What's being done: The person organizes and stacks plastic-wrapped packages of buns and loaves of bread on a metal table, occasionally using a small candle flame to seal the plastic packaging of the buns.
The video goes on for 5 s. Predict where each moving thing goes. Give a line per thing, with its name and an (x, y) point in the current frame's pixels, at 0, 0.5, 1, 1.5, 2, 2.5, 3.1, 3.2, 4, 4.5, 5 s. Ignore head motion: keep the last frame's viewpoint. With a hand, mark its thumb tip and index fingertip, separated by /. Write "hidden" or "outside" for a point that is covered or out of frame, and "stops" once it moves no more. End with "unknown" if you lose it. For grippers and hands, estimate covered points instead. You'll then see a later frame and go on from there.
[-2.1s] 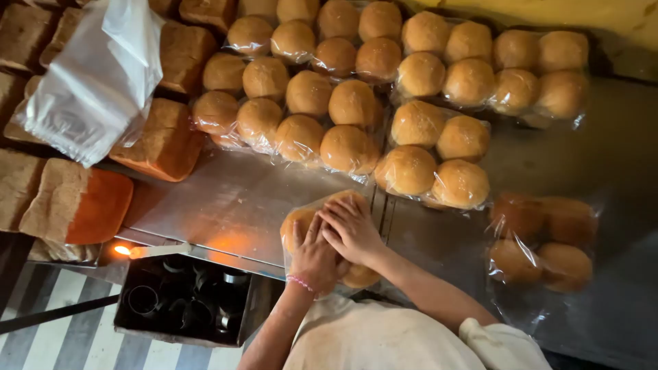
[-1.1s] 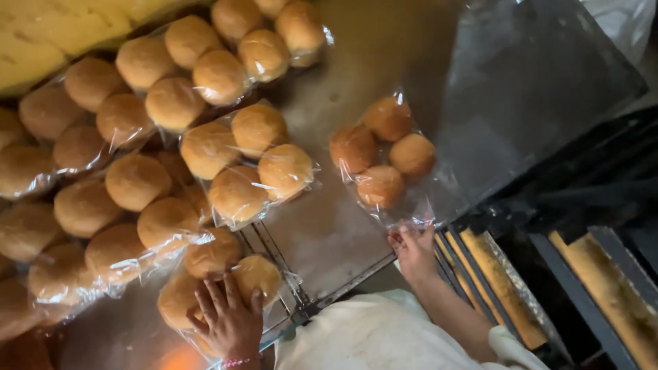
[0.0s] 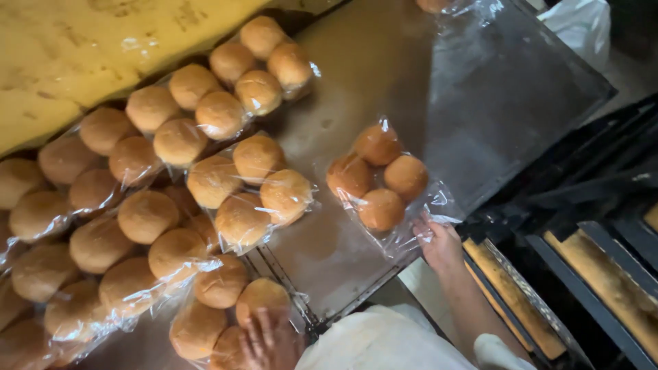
plastic-wrapped pack of four buns: (378, 178) (389, 185) (295, 354) (321, 342) (315, 349) (308, 338) (292, 355) (284, 358) outside outside outside
left hand: (296, 328)/(271, 303) (301, 331)/(297, 315) (264, 312)/(265, 291) (322, 325)/(339, 302) (312, 337)/(330, 295) (314, 366)/(317, 369) outside/(328, 358) outside/(327, 363) (253, 367)/(265, 369) outside outside
right hand: (431, 223)/(432, 212) (434, 173)/(427, 167) (336, 335)/(317, 333) (384, 266)/(348, 238) (367, 293)/(356, 305) (365, 282)/(352, 294) (307, 324)/(307, 313) (347, 366)/(311, 353) outside outside outside

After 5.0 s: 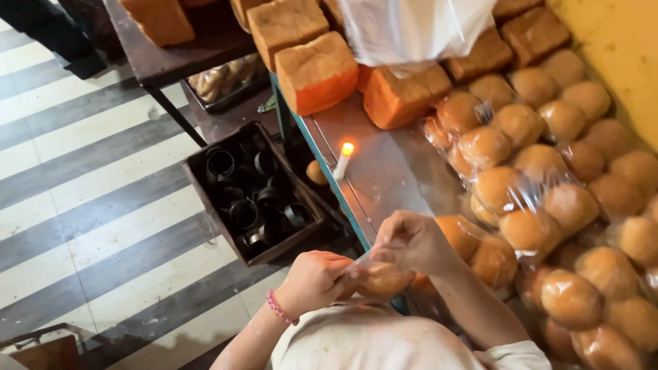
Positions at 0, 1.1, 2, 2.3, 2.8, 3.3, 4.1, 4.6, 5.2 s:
plastic-wrapped pack of four buns: (375, 280) (329, 222) (327, 214) (329, 215) (392, 271) (432, 357) outside outside outside
left hand: (356, 275)/(347, 280) (331, 182)/(334, 188) (328, 163)/(334, 179) (331, 163)/(337, 180) (393, 245)/(387, 258) (463, 351)/(452, 347) (452, 357)/(465, 329) (447, 353)/(451, 322) outside
right hand: (378, 255)/(391, 242) (359, 175)/(353, 183) (363, 149)/(349, 166) (367, 147)/(349, 165) (437, 244)/(419, 256) outside (464, 352)/(451, 322) outside outside

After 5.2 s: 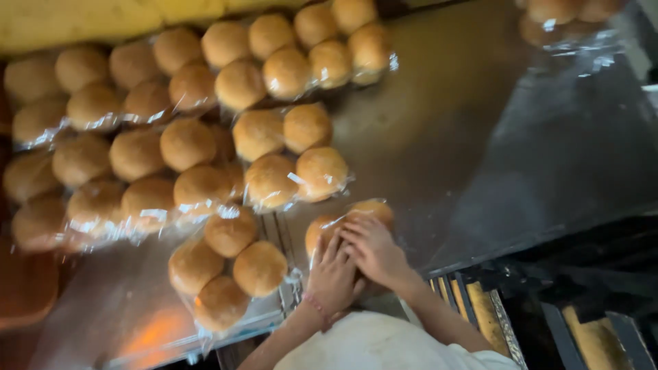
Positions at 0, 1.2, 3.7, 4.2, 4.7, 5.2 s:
plastic-wrapped pack of four buns: (350, 242) (380, 235) stops
plastic-wrapped pack of four buns: (571, 8) (571, 8) (468, 170) (489, 242) outside (303, 349)
right hand: (353, 245)/(348, 227) (521, 67)/(568, 43) (498, 232)/(501, 230) (532, 250)/(524, 259) outside outside/(330, 316)

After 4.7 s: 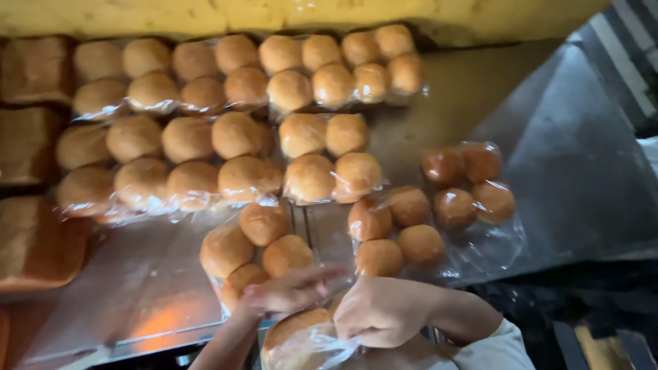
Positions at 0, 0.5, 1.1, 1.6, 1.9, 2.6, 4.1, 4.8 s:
plastic-wrapped pack of four buns: (308, 339) (318, 308) (313, 308) (318, 305) (298, 320) (273, 335) outside outside
left hand: (327, 294)/(342, 271) (322, 297)/(341, 287) (327, 312)/(336, 294) (323, 337)/(320, 330) (330, 365)/(343, 337) outside/(235, 322) outside/(236, 364) outside
right hand: (356, 341)/(353, 342) (426, 287)/(382, 237) (392, 283)/(370, 287) (346, 259)/(342, 269) (313, 317)/(305, 300) (337, 320)/(323, 318) outside/(185, 351) (50, 366)/outside

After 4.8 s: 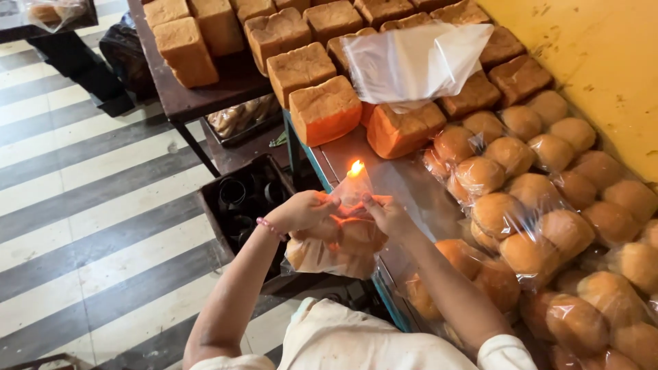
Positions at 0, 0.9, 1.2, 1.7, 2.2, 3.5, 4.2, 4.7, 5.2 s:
plastic-wrapped pack of four buns: (335, 242) (346, 246) (426, 304) outside outside (462, 314) (486, 296) (469, 297) (488, 318)
left hand: (338, 202)/(342, 212) (344, 198)/(350, 220) (405, 298)/(391, 306) (444, 368)/(451, 362) outside/(433, 331) (409, 263)/(413, 260) (452, 302)/(464, 272) (406, 257)/(410, 233) unknown
right hand: (364, 195)/(351, 206) (373, 198)/(360, 212) (437, 299)/(423, 304) outside outside/(437, 329) (477, 346)/(488, 323) (468, 286)/(489, 273) (483, 362)/(492, 350) outside

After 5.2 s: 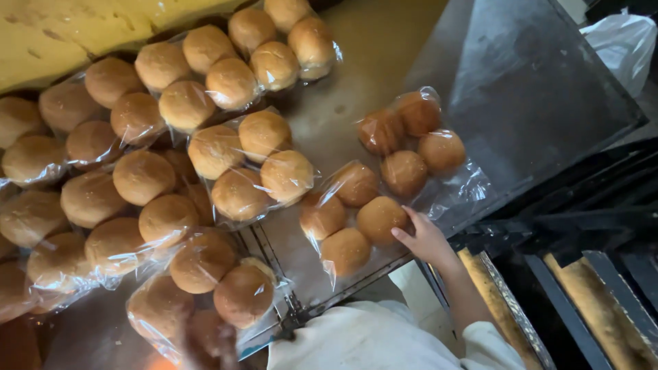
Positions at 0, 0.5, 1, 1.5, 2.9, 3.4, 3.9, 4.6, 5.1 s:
plastic-wrapped pack of four darker buns: (411, 142) (411, 142) (413, 144) (415, 143) (410, 162) (424, 161) (371, 227) (311, 335) (286, 343)
right hand: (393, 232)/(403, 207) (452, 221)/(461, 210) (439, 179)/(439, 176) (473, 196)/(492, 189) (447, 230)/(449, 228) (472, 181)/(475, 180) (454, 210)/(464, 217) (424, 327)/(394, 280) (354, 307)/(341, 313)

